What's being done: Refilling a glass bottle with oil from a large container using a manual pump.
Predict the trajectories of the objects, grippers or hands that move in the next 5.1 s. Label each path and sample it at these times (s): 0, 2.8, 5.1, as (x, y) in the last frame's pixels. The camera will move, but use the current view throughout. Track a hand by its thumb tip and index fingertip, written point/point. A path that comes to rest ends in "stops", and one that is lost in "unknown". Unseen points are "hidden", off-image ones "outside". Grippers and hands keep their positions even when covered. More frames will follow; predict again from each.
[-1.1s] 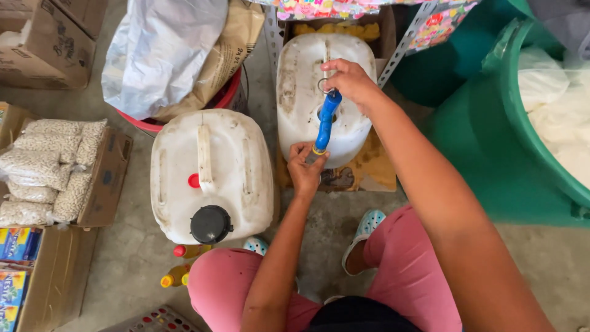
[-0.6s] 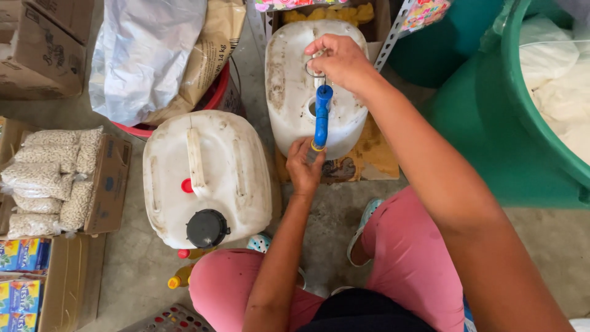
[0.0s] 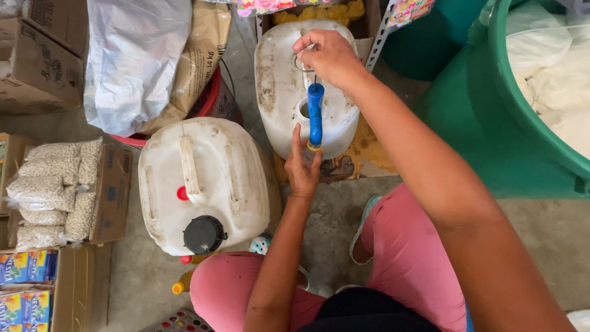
small clear bottle with red label and yellow neck ring: (311, 155) (317, 163) (315, 168)
right hand: (300, 59)/(297, 51) (282, 26)/(302, 33) unknown

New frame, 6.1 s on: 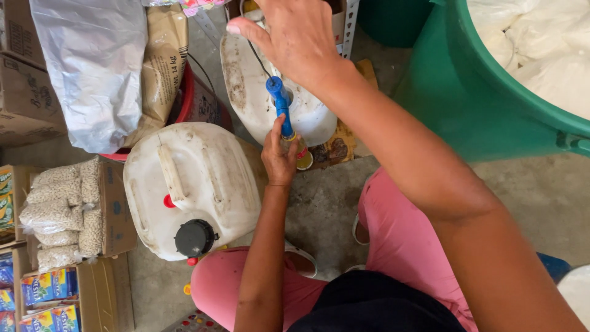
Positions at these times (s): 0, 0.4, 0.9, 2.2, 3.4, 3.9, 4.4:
blue manual pump with wire handle: (278, 97) (278, 96) (288, 105) (281, 100) hidden hidden (281, 104)
right hand: (230, 26)/outside (252, 58)/(266, 30) (275, 86)/(286, 62) (290, 55)/(284, 45) unknown

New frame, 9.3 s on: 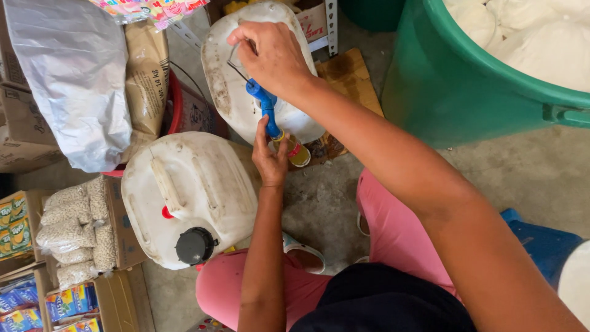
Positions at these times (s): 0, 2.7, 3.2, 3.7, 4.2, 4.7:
blue manual pump with wire handle: (264, 98) hidden (264, 90) (261, 82) (264, 72) (263, 75)
small clear bottle with red label and yellow neck ring: (291, 149) (289, 149) (286, 145) (279, 135) stops
left hand: (287, 134)/(264, 115) (289, 133)/(261, 114) (287, 128)/(258, 112) (288, 126)/(259, 111) (289, 121)/(267, 118) (287, 121)/(263, 116)

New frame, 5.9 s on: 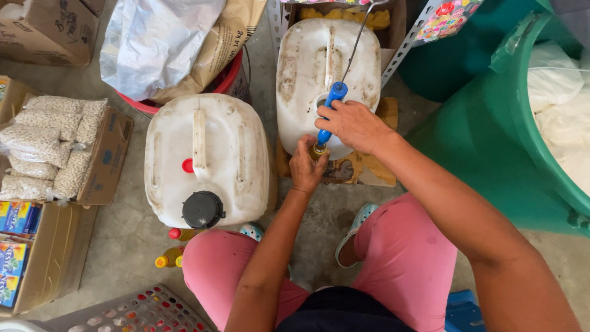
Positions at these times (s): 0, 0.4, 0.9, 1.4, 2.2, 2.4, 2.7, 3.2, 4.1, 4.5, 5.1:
right hand: (335, 130)/(327, 127) (334, 130)/(326, 127) (336, 132)/(326, 128) (340, 136)/(323, 127) (343, 141)/(315, 123) (342, 140)/(317, 125) (352, 156)/(348, 147) (336, 138)/(329, 128) (337, 132)/(327, 127) (341, 136)/(326, 130) (341, 139)/(323, 130)

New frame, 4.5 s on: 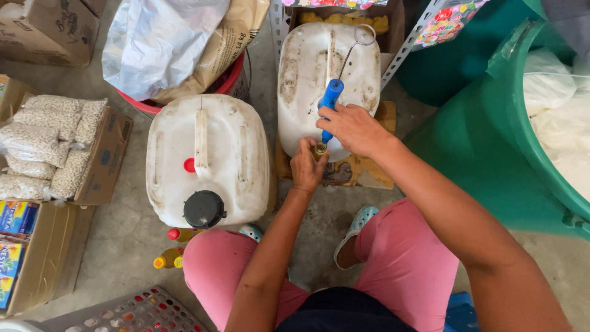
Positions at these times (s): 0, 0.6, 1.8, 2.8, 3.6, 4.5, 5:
blue manual pump with wire handle: (331, 96) (325, 99) (325, 132) stops
small clear bottle with red label and yellow neck ring: (319, 152) (317, 153) (285, 143) (253, 144) (262, 154) (264, 170) (265, 172)
red bottle cap: (190, 165) (190, 165) (190, 165) (190, 165) (209, 187) (241, 145) (239, 157)
left hand: (328, 153)/(313, 144) (326, 155)/(312, 145) (301, 139)/(271, 129) (271, 151)/(206, 118) (207, 195)/(208, 181) (239, 156)/(230, 144) (251, 169)/(238, 155)
right hand: (341, 135)/(326, 128) (341, 137)/(323, 127) (320, 184)/(315, 187) (246, 157)/(265, 111) (242, 183)/(257, 133) (249, 194)/(272, 128) (250, 191)/(275, 128)

